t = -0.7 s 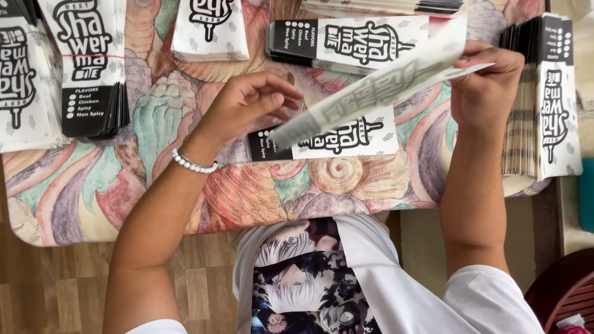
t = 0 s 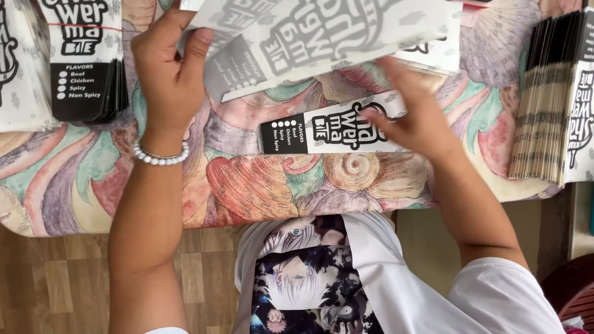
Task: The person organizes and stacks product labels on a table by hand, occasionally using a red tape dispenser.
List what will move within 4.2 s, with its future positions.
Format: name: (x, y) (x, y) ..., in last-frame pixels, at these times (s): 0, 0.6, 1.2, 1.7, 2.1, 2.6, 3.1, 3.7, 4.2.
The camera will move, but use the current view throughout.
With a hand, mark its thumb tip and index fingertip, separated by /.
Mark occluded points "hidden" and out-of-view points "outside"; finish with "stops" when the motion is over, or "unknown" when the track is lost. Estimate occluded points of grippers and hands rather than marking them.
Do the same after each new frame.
folded black-and-white shawarma label: (336, 127) (347, 204) stops
bunch of unfolded shawarma labels: (320, 39) (365, 116) (370, 99) (394, 88) (415, 94) (413, 88) (442, 55) (496, 45) (418, 76)
black-and-white shawarma label: hidden hidden hidden hidden (287, 114) (317, 105) (345, 97) stops
black-and-white shawarma label: hidden hidden hidden hidden hidden hidden (346, 125) (358, 124) (360, 134)
left hand: (212, 29)/(215, 20) (302, 98)/(305, 87) (291, 93)/(287, 76) (292, 91)/(282, 81) (295, 129)/(295, 65) (295, 94)/(289, 84) (308, 143)/(296, 109) (296, 91)/(297, 95) (311, 150)/(307, 118)
right hand: (368, 113)/(382, 64) (427, 151)/(453, 139) (430, 77)/(445, 61) (489, 66)/(504, 49) (494, 58)/(502, 62) (506, 58)/(510, 54) (538, 45)/(537, 27) (558, 36)/(553, 19) (493, 60)/(503, 47)

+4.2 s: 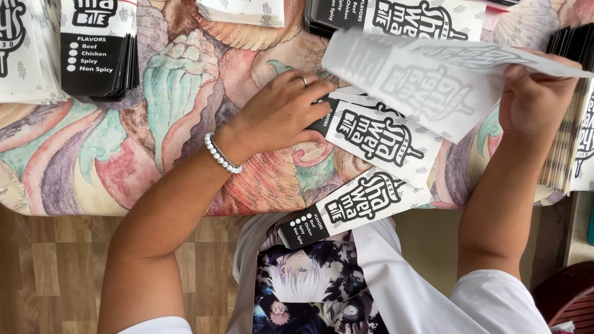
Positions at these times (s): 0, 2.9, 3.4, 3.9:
bunch of unfolded shawarma labels: (432, 79) hidden outside outside
black-and-white shawarma label: (371, 133) (351, 133) stops

